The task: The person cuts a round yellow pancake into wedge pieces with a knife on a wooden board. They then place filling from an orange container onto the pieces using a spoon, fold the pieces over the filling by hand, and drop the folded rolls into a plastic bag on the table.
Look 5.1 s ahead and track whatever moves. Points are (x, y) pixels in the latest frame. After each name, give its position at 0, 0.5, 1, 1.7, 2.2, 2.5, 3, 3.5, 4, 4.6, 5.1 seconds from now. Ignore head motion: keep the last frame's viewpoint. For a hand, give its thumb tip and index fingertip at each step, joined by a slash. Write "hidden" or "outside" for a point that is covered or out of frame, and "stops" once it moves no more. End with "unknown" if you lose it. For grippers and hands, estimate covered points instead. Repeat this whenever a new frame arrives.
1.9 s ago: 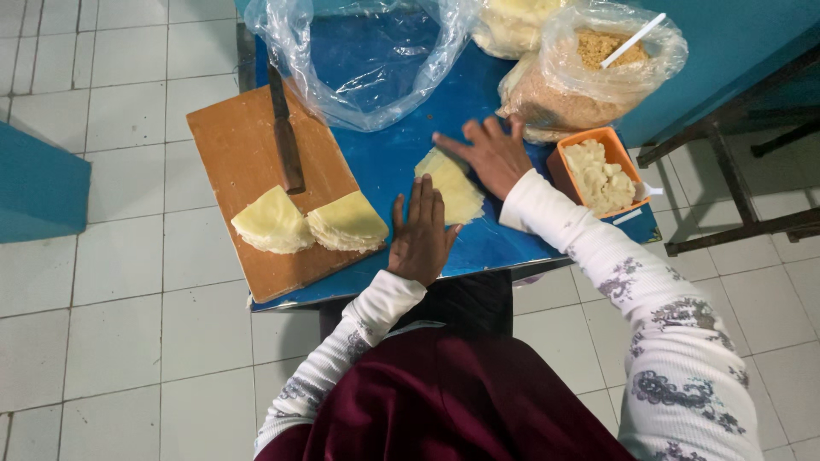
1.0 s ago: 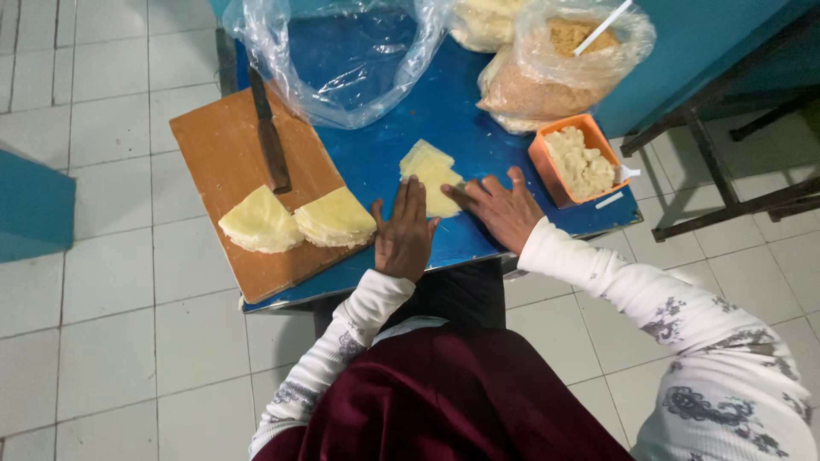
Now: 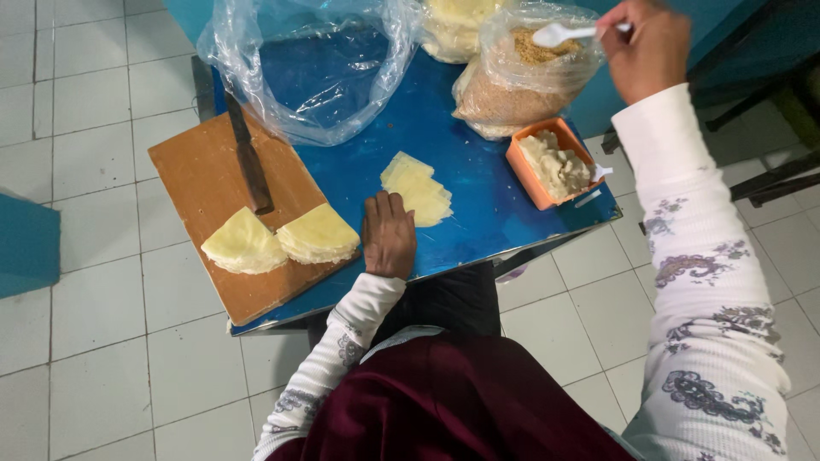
white plastic spoon: (577, 33) (570, 42) (460, 168) (456, 199) (569, 25) (534, 41) stops
yellow pancake wedge: (424, 202) (424, 202) (424, 202) (428, 198) (423, 198) (415, 198) (400, 199) (382, 193) (367, 236) (348, 243) (331, 239)
left hand: (413, 216)/(400, 205) (408, 208)/(400, 202) (409, 206)/(399, 189) (418, 203)/(407, 181) (415, 215)/(410, 190) (405, 211)/(402, 191) (390, 210)/(389, 195) (372, 192)/(374, 191) (365, 230)/(362, 231) (355, 244)/(347, 239) (337, 243)/(330, 240)
right hand: (607, 24)/(601, 25) (594, 38)/(594, 37) (488, 167)/(486, 165) (484, 198)/(485, 195) (595, 29)/(584, 19) (492, 131)/(484, 123) (417, 214)/(420, 195) (394, 192)/(399, 188) (374, 240)/(374, 228) (360, 241)/(366, 232) (341, 246)/(345, 234)

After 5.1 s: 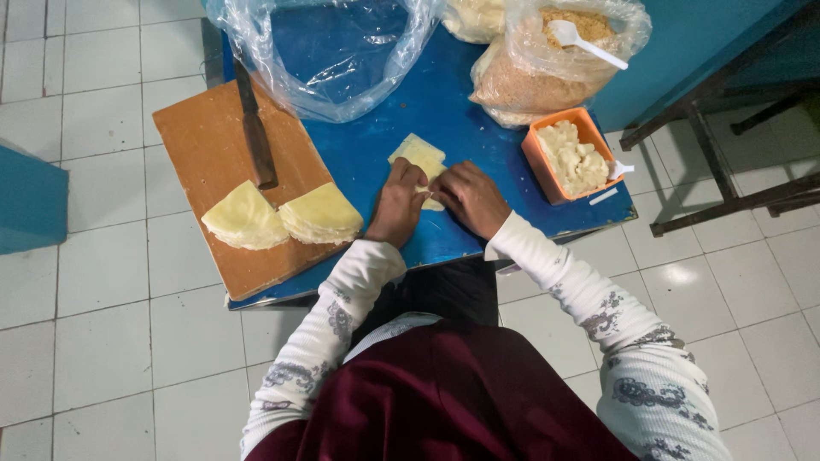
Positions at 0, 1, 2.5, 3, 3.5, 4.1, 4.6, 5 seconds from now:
white plastic spoon: (587, 45) (587, 45) (590, 38) (508, 111) (460, 182) (456, 187) (581, 32) (572, 45)
yellow pancake wedge: (427, 190) (430, 160) (336, 14) stops
left hand: (426, 194)/(423, 191) (421, 203)/(430, 177) (408, 186)/(411, 174) (412, 186)/(405, 158) (419, 190)/(408, 185) (418, 186)/(417, 181) (423, 183)/(418, 171) (434, 199)/(425, 176)
right hand: (432, 196)/(436, 187) (439, 159)/(428, 116) (607, 49)/(603, 45) (532, 125)/(525, 119) (479, 186)/(476, 181) (489, 197)/(474, 184) (610, 33)/(604, 20) (465, 185)/(462, 173)

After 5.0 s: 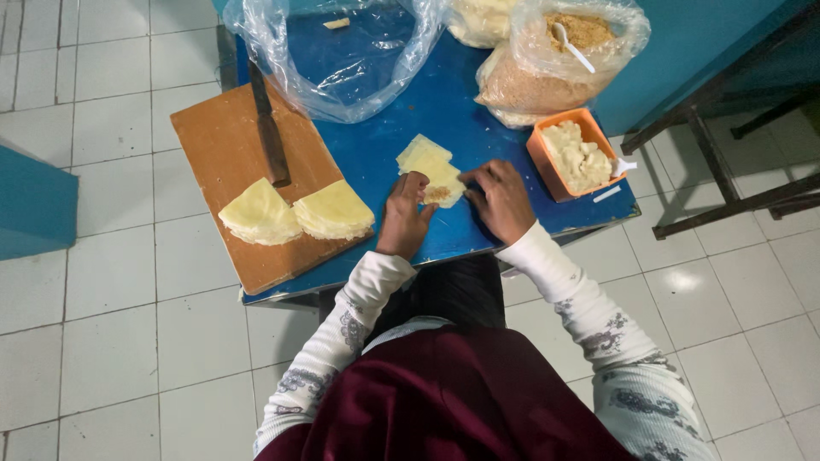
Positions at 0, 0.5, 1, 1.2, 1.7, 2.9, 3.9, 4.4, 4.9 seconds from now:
white plastic spoon: (573, 49) (573, 49) (573, 49) (573, 49) (573, 49) (573, 49) (573, 49) (563, 46) (595, 42)
yellow pancake wedge: (441, 191) (440, 192) (438, 191) (441, 188) (438, 188) (433, 187) (426, 108) (359, 47) (359, 47)
left hand: (436, 206)/(427, 183) (440, 211)/(433, 186) (442, 213)/(434, 187) (438, 201)/(436, 190) (432, 188)/(432, 188) (433, 190)/(431, 184) (423, 217)/(426, 195) (416, 200)/(407, 187) (410, 192)/(407, 186)
right hand: (467, 192)/(464, 179) (463, 188)/(463, 179) (455, 195)/(456, 190) (454, 187)/(456, 184) (446, 192)/(445, 185) (445, 191)/(443, 182) (421, 109)/(421, 60) (588, 37)/(587, 29) (604, 63)/(604, 50)

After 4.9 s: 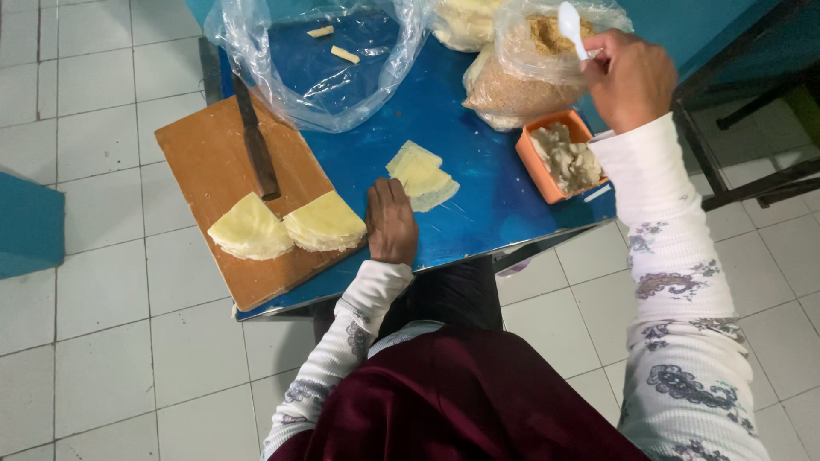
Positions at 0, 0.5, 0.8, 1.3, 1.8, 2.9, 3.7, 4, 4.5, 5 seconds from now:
white plastic spoon: (579, 45) (571, 49) (582, 45) (582, 44) (468, 150) (587, 42) (579, 40) stops
left hand: (401, 199)/(398, 193) (404, 197)/(407, 188) (409, 202)/(407, 181) (407, 202)/(396, 171) (403, 202)/(386, 167) (424, 210)/(407, 172) (430, 216)/(422, 183) (430, 216)/(421, 186) (420, 204)/(422, 192) (419, 192)/(422, 189)
right hand: (589, 65)/(589, 52) (593, 49)/(596, 52) (603, 47)/(602, 49) (603, 51)/(594, 43) (483, 154)/(478, 149) (620, 56)/(602, 60) (451, 188)/(455, 174) (444, 197)/(434, 179) (437, 181)/(439, 177) (434, 193)/(433, 187)

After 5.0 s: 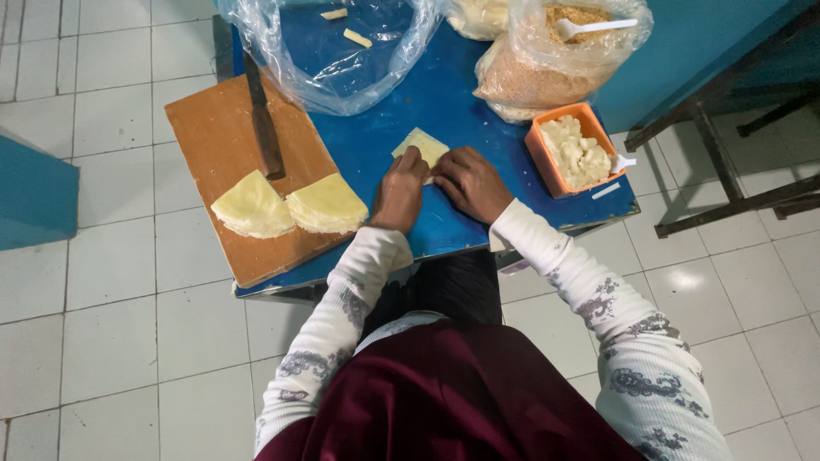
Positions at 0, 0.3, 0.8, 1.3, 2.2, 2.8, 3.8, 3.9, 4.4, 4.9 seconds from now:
yellow pancake wedge: (430, 175) (427, 178) (424, 172) (424, 168) (415, 152) (423, 130) (352, 49) stops
left hand: (423, 178)/(426, 175) (424, 177)/(423, 177) (416, 169)/(418, 172) (412, 178)/(412, 159) (406, 212)/(417, 184) (407, 209)/(416, 182) (416, 184)/(405, 166) (415, 176)/(399, 167) (396, 180)/(396, 165) (410, 171)/(403, 163)
right hand: (438, 180)/(437, 173) (436, 186)/(436, 177) (433, 178)/(433, 170) (436, 175)/(434, 169) (436, 149)/(408, 122) (421, 129)/(418, 85) (616, 36)/(613, 31) (619, 35)/(609, 37) (619, 44)/(610, 31) (626, 49)/(618, 42)

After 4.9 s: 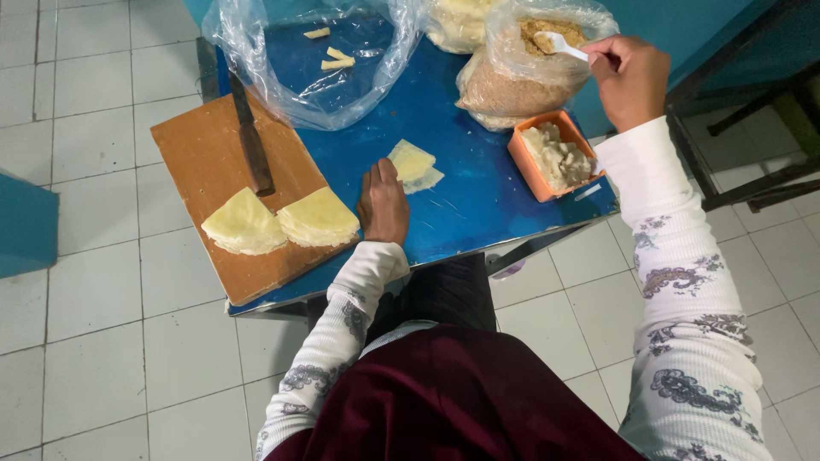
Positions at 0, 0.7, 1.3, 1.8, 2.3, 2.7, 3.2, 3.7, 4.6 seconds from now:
white plastic spoon: (573, 51) (524, 84) (435, 172) (503, 109) (557, 54) stops
left hand: (398, 181)/(391, 173) (396, 183)/(386, 169) (399, 184)/(388, 166) (399, 182)/(392, 157) (406, 181)/(401, 156) (412, 198)/(404, 166) (417, 199)/(408, 169) (418, 200)/(409, 171) (416, 191)/(414, 177)
right hand: (597, 57)/(590, 50) (544, 92)/(536, 83) (458, 169)/(452, 167) (531, 124)/(525, 118) (459, 164)/(454, 153) (442, 172)/(445, 168) (437, 172)/(441, 164) (435, 174)/(440, 167) (426, 167)/(429, 163)

